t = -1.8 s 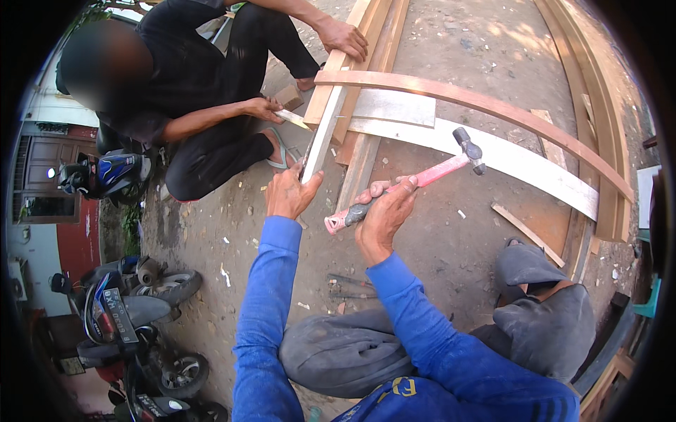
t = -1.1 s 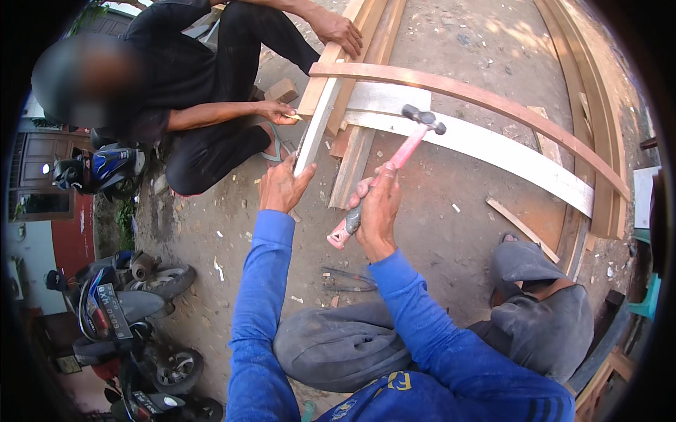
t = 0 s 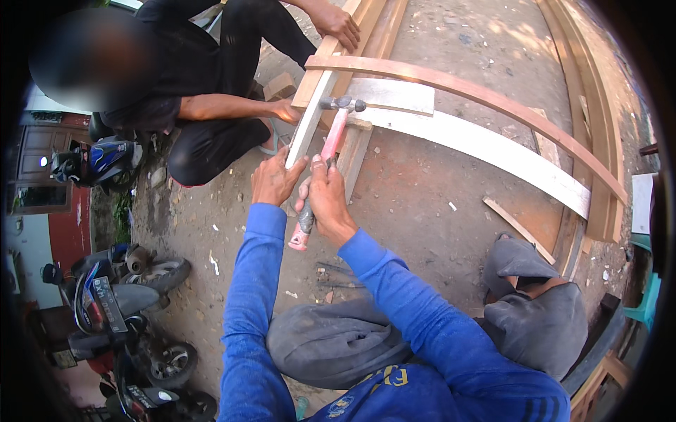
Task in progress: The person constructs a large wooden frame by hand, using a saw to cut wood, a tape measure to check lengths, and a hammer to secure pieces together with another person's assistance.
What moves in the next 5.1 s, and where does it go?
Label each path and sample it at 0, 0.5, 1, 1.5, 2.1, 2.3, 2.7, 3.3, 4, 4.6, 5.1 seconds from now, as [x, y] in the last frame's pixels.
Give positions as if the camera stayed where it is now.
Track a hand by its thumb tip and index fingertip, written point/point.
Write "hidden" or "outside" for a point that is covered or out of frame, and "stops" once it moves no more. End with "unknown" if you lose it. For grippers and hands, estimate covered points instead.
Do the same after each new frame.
ball-peen hammer with pink-red handle: [327, 156] [333, 153] [382, 168] [396, 160] [390, 151] [394, 145] [384, 138] [382, 131] [358, 131] [390, 134] [415, 141]
left hand: [305, 160]/[288, 153] [306, 160]/[289, 151] [310, 179]/[313, 178] [352, 127]/[354, 123] [347, 85]/[344, 83] [345, 83]/[346, 82] [343, 80]/[341, 78] [342, 78]/[344, 77] [312, 143]/[282, 125] [304, 156]/[295, 142] [303, 157]/[296, 140]
right hand: [334, 154]/[323, 165] [329, 155]/[315, 166] [377, 168]/[368, 178] [389, 161]/[382, 170] [383, 155]/[376, 168] [390, 151]/[382, 166] [386, 135]/[372, 153] [378, 128]/[364, 145] [373, 126]/[355, 139] [396, 128]/[373, 132] [411, 130]/[389, 130]

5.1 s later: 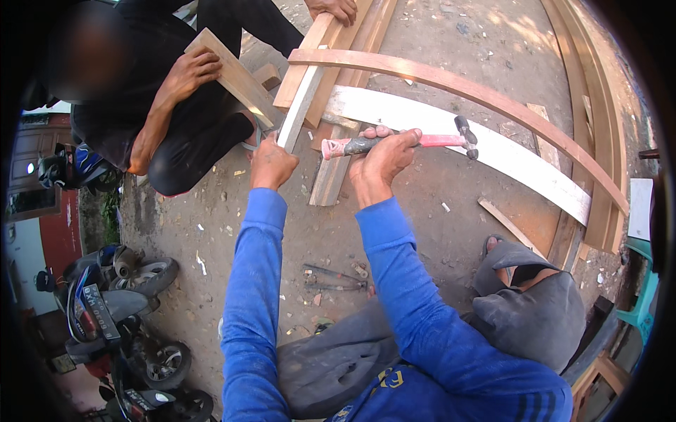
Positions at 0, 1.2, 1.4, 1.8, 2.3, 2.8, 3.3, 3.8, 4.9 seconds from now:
ball-peen hammer with pink-red handle: [410, 141] [395, 137] [346, 123] [367, 122] [386, 173] [421, 188] [418, 199] [415, 208] [435, 198]
left hand: [288, 157]/[281, 138] [293, 155]/[283, 137] [291, 157]/[282, 138] [296, 153]/[286, 131] [307, 171]/[262, 142] [262, 340]/[259, 338] [263, 326]/[260, 325] [236, 330]/[237, 328] [276, 331]/[274, 330]
right hand: [406, 129]/[382, 128] [384, 119]/[360, 122] [357, 112]/[339, 125] [358, 110]/[340, 123] [381, 177]/[386, 183] [422, 206]/[436, 198] [415, 217]/[429, 204] [412, 222]/[422, 215] [436, 219]/[448, 204]

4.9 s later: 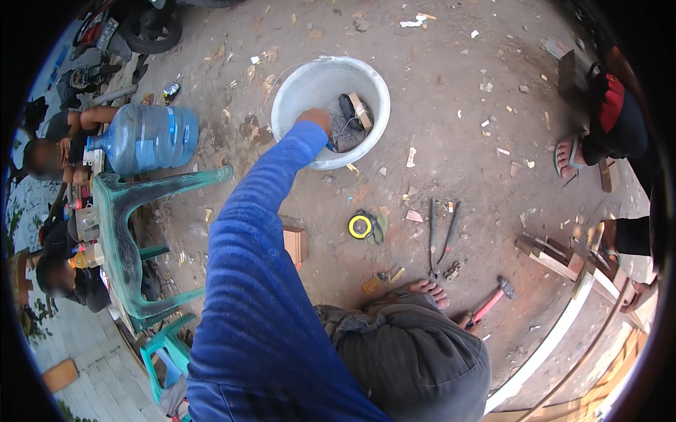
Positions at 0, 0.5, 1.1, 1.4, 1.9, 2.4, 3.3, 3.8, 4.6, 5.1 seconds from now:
ball-peen hammer with pink-red handle: [483, 311] [481, 310] [479, 308] [479, 308] [479, 308] [480, 309] [478, 303] [533, 316] [555, 321] [568, 315]
left hand: [327, 128]/[326, 123] [315, 125]/[318, 123] [319, 127]/[320, 126] [313, 119]/[315, 119] [317, 126]/[316, 127] [305, 150]/[304, 143] [491, 216]/[488, 214] [600, 290]/[599, 283] [606, 276]/[603, 269] [608, 276]/[605, 267]
right hand: [467, 313]/[474, 319] [468, 312]/[474, 316] [465, 310]/[470, 314] [466, 309]/[470, 312] [467, 309]/[471, 312] [467, 309]/[471, 312] [468, 306]/[467, 309] [531, 311]/[528, 305] [558, 326]/[552, 309] [572, 315]/[565, 303]

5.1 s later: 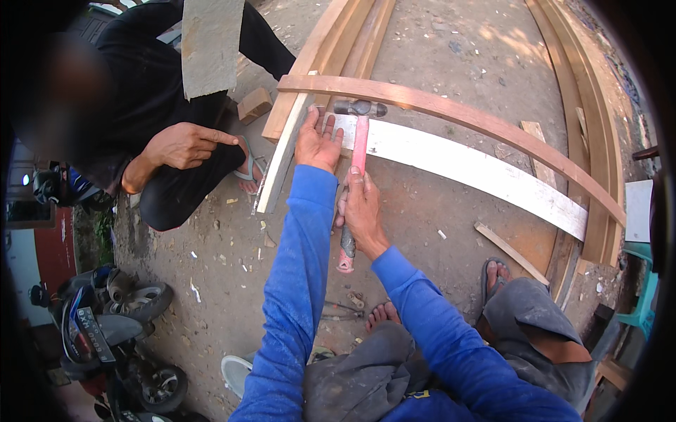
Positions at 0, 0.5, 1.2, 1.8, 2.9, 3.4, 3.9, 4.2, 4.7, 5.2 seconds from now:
ball-peen hammer with pink-red handle: [357, 172] [385, 180] [375, 186] [352, 196] [394, 171] [409, 170] [316, 169] [401, 162] [310, 178] [349, 186]
left hand: [312, 105]/[315, 104] [296, 142]/[306, 147] [298, 184]/[281, 166] [291, 193]/[271, 171] [283, 190]/[263, 168] [283, 188]/[265, 165] [291, 185]/[271, 166] stops
right hand: [353, 169]/[342, 187] [373, 177]/[363, 191] [365, 174]/[358, 184] [353, 185]/[337, 199] [378, 155]/[358, 162] [382, 151]/[361, 156] [337, 157]/[318, 171] [379, 147]/[361, 152] [355, 155]/[337, 168] [338, 180]/[336, 191]

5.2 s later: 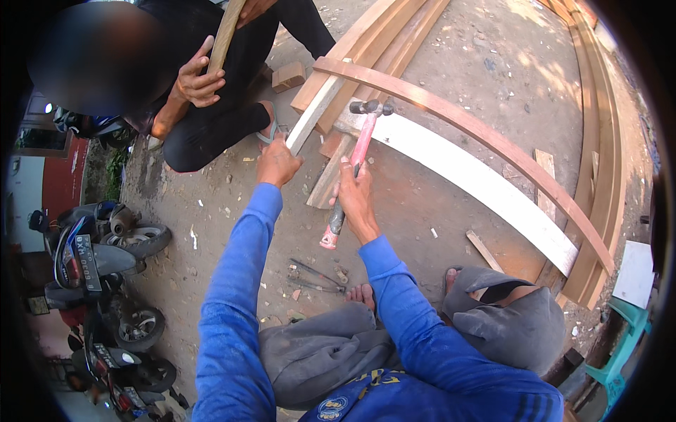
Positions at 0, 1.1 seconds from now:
ball-peen hammer with pink-red handle: [355, 164] [370, 227]
left hand: [304, 158]/[289, 136] [286, 231]/[285, 223]
right hand: [347, 158]/[344, 167] [390, 140]/[389, 141]

